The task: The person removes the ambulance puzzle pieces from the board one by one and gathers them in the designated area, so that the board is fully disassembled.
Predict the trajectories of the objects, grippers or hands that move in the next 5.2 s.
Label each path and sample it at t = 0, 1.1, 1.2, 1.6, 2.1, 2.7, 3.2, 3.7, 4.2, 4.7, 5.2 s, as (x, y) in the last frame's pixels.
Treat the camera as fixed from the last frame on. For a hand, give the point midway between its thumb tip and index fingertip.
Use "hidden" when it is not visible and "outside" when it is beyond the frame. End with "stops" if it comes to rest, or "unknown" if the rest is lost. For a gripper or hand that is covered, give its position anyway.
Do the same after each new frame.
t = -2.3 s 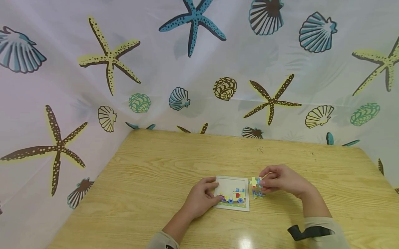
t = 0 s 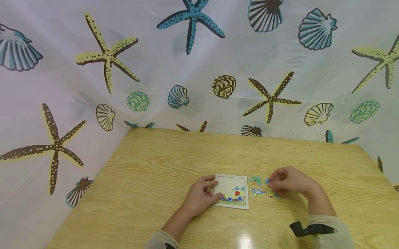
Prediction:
puzzle piece with red mark and blue window: (239, 192) (239, 192) (239, 192) (238, 191) (238, 191) (238, 190) (243, 188) (249, 187) (258, 185) (267, 184) (276, 185)
right hand: (251, 178) (229, 181) (228, 182) (226, 182) (227, 183) (227, 182) (231, 180) (238, 179) (245, 178) (252, 177) (261, 176)

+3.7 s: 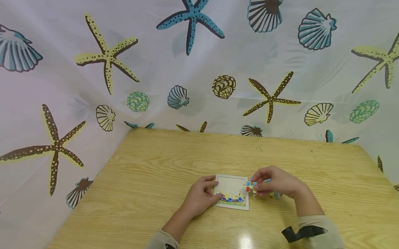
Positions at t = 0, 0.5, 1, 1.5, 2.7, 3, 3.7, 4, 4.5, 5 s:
puzzle piece with red mark and blue window: (249, 187) (258, 185) (267, 184) (276, 185) (295, 194) stops
right hand: (238, 179) (245, 178) (253, 177) (261, 176) (278, 185) (279, 186) (265, 177) (257, 176) (249, 175) (240, 173)

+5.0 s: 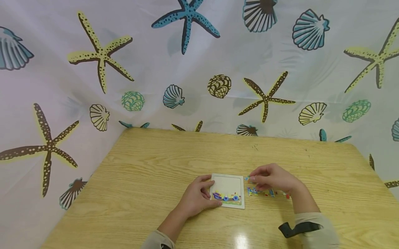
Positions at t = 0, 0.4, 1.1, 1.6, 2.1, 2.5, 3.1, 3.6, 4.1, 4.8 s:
green puzzle piece with purple patch: (217, 197) (217, 197) (217, 197) (217, 197) (217, 196) (219, 193) (227, 188) (237, 188) (248, 190) (255, 200)
right hand: (236, 173) (225, 175) (208, 181) (205, 184) (204, 185) (207, 184) (215, 178) (223, 179) (233, 180) (239, 189)

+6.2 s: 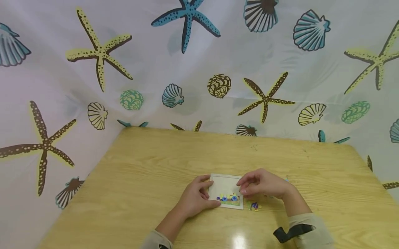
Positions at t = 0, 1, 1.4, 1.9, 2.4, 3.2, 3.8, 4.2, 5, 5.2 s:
yellow-green edge puzzle piece with blue wheel: (224, 199) (224, 199) (225, 199) (225, 200) (232, 201) (258, 202) (272, 206) (270, 205) stops
right hand: (226, 181) (214, 188) (212, 189) (212, 190) (218, 190) (243, 190) (255, 194) (253, 196) (254, 192) (249, 189)

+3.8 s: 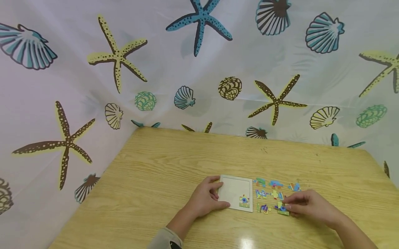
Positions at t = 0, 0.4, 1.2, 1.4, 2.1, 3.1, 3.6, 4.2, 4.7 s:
green corner puzzle piece with blue wheel: (244, 201) (244, 201) (244, 201) (244, 201) (244, 201) (244, 201) (247, 202) (256, 204) (273, 207)
right hand: (265, 196) (263, 198) (264, 194) (259, 191) (242, 189) (229, 191) (232, 189) (242, 192) (258, 193)

